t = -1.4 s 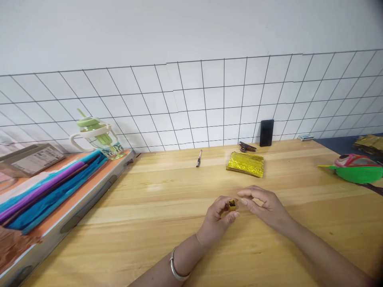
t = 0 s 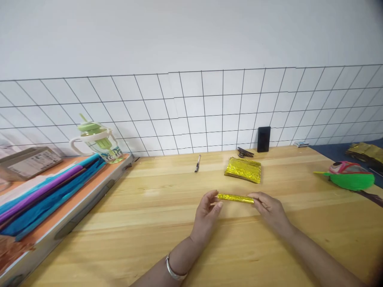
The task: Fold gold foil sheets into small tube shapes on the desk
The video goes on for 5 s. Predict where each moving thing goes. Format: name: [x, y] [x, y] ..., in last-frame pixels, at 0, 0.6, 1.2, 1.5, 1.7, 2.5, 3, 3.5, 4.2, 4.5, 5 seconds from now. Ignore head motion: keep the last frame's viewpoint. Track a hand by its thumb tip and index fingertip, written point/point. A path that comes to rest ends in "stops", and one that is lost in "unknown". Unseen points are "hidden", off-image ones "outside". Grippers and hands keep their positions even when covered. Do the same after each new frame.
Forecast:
rolled gold foil tube: [235, 199] [238, 204] [236, 204] [234, 205] [234, 203] [234, 208] [233, 211] [230, 205] [190, 179] [191, 179] hidden
left hand: [221, 203]/[219, 193] [223, 204]/[225, 201] [220, 201]/[223, 200] [224, 205]/[223, 199] [225, 207]/[223, 200] [229, 213]/[227, 204] [230, 217]/[229, 208] [226, 209]/[223, 202] [164, 175]/[162, 174] [180, 184]/[181, 181] unknown
right hand: [254, 201]/[248, 199] [253, 203]/[248, 199] [253, 204]/[248, 201] [253, 205]/[247, 201] [251, 208]/[246, 196] [246, 212]/[242, 205] [245, 214]/[240, 208] [245, 213]/[241, 200] [246, 213]/[240, 208] [245, 215]/[240, 211] [245, 217]/[240, 215]

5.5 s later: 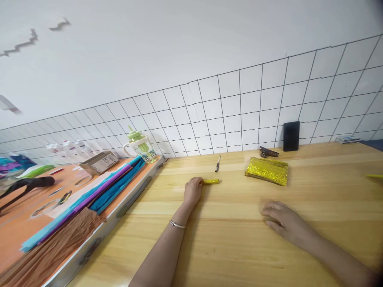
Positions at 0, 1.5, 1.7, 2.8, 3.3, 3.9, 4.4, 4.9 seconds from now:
gold foil sheet with tan backing: hidden hidden [267, 168] [271, 167] [324, 150] [244, 201] [248, 216] [250, 218]
right hand: [268, 222]/[262, 218] [278, 187]/[275, 175] [275, 188]/[275, 181] [285, 179]/[287, 174] [317, 167]/[319, 163] [264, 195]/[261, 197] [259, 201]/[255, 196] [259, 199]/[253, 192]

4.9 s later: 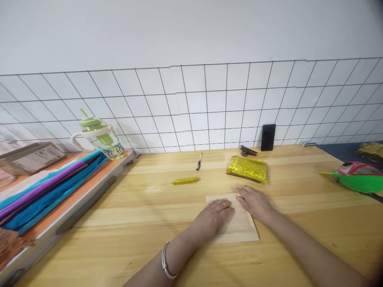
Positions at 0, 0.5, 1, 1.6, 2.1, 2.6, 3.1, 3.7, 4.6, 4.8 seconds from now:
left hand: [224, 221]/[235, 212] [229, 228]/[236, 206] [224, 242]/[228, 212] [217, 247]/[213, 201] [225, 227]/[228, 206] [226, 244]/[227, 210] unknown
right hand: [240, 196]/[235, 190] [220, 223]/[218, 199] [235, 222]/[233, 198] [238, 221]/[235, 197] [237, 221]/[234, 198] [241, 240]/[235, 205] [258, 244]/[242, 208] [259, 233]/[237, 223] [251, 233]/[242, 225] [252, 237]/[241, 222]

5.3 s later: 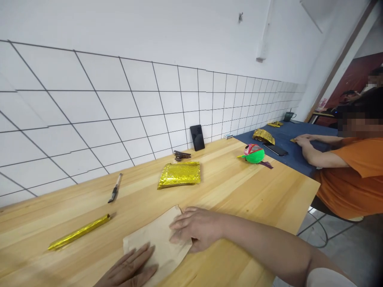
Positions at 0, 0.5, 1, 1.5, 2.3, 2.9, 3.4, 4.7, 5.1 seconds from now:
gold foil sheet with tan backing: [157, 243] [159, 248] [161, 262] [161, 262] [161, 262] [161, 262] [161, 262] [146, 246] [150, 247]
right hand: [188, 254]/[173, 242] [174, 257]/[181, 249] [162, 268]/[155, 244] [160, 279]/[159, 234] outside/[123, 261] outside/[162, 240] [203, 263]/[187, 229] [178, 232]/[178, 238] [186, 237]/[182, 236]

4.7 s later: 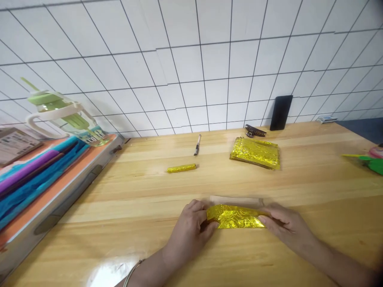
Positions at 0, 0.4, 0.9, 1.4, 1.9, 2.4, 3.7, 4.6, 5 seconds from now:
gold foil sheet with tan backing: [236, 214] [237, 216] [236, 218] [237, 218] [240, 219] [240, 218] [239, 217] [237, 224] [239, 230]
left hand: [216, 221]/[211, 229] [215, 221]/[211, 228] [212, 222]/[218, 214] [237, 269]/[236, 226] [233, 267]/[239, 228] [234, 266]/[237, 225] [231, 266]/[237, 224] [238, 279]/[243, 233] outside/[236, 242]
right hand: [262, 218]/[258, 222] [265, 225]/[258, 220] [260, 218]/[257, 215] [258, 218]/[257, 215] [263, 216]/[263, 209] [269, 219]/[268, 226] [264, 242]/[250, 216] [257, 265]/[242, 229] [268, 285]/[249, 236]

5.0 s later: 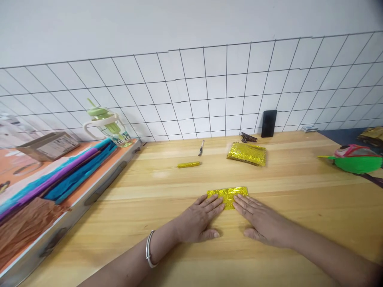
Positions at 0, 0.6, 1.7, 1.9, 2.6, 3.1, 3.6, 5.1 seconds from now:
left hand: [219, 236]/[226, 206] [206, 244]/[215, 215] [231, 208]/[238, 201] [231, 208]/[237, 201] [231, 211]/[237, 198] [225, 221]/[223, 191] [219, 220]/[217, 188] [224, 225]/[225, 202]

